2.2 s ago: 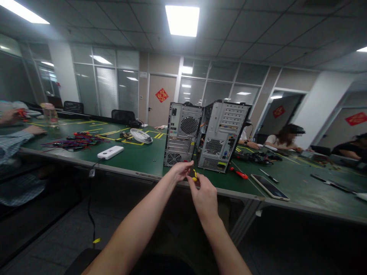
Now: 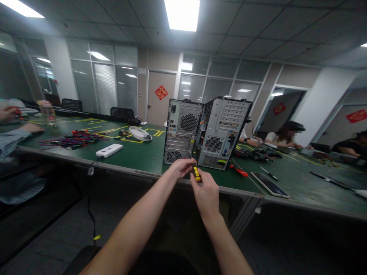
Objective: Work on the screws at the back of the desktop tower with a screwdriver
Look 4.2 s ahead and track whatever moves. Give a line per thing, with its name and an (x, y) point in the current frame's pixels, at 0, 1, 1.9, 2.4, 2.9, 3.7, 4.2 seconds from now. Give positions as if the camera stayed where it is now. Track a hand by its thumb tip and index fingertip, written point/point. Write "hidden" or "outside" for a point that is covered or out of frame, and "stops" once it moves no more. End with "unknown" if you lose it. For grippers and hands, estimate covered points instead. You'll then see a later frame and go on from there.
yellow and black screwdriver: (196, 173) (193, 174) (195, 169) (196, 168) (194, 164) (196, 166) (200, 167)
left hand: (194, 160)/(194, 160) (194, 160)/(194, 159) (186, 155)/(184, 157) (173, 149)/(166, 141) stops

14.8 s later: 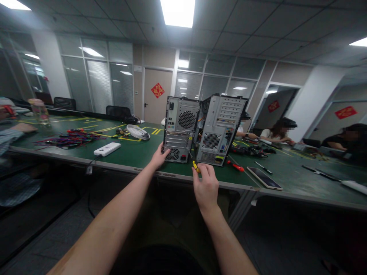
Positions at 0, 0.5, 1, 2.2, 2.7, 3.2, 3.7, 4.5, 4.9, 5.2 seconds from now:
yellow and black screwdriver: (194, 164) (194, 164) (191, 154) (190, 154) (194, 160) (200, 164) (192, 161) (193, 160) stops
right hand: (196, 168)/(195, 166) (195, 168)/(194, 164) (195, 162)/(193, 160) (193, 163)/(192, 160) (194, 162)/(196, 161) (199, 162)/(197, 164) (191, 164)/(191, 164) (191, 170)/(190, 167) (191, 167)/(190, 163) (189, 165)/(187, 161)

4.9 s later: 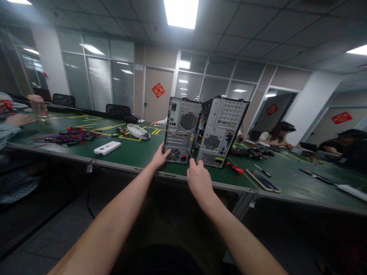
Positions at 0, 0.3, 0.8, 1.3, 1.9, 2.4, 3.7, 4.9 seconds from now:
right hand: (192, 168)/(190, 164) (190, 166)/(187, 162) (191, 163)/(192, 161) (196, 161)/(196, 162) (193, 163)/(190, 161) (190, 166)/(189, 167) (199, 167)/(199, 163) (200, 163)/(198, 161)

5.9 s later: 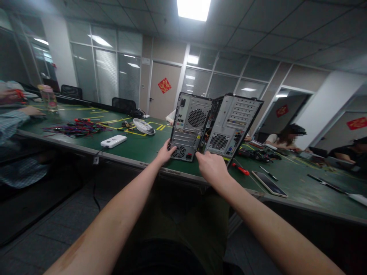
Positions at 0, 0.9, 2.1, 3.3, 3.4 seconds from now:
yellow and black screwdriver: (198, 153) (199, 153) (202, 156) (204, 172) (201, 176)
left hand: (175, 147)/(171, 138) (176, 147)/(171, 138) (175, 148)/(173, 141) (165, 142)/(164, 140) (160, 143)/(160, 142)
right hand: (201, 159)/(199, 159) (203, 161)/(201, 160) (203, 162)/(202, 159) (203, 172)/(204, 171) (200, 177)/(201, 176)

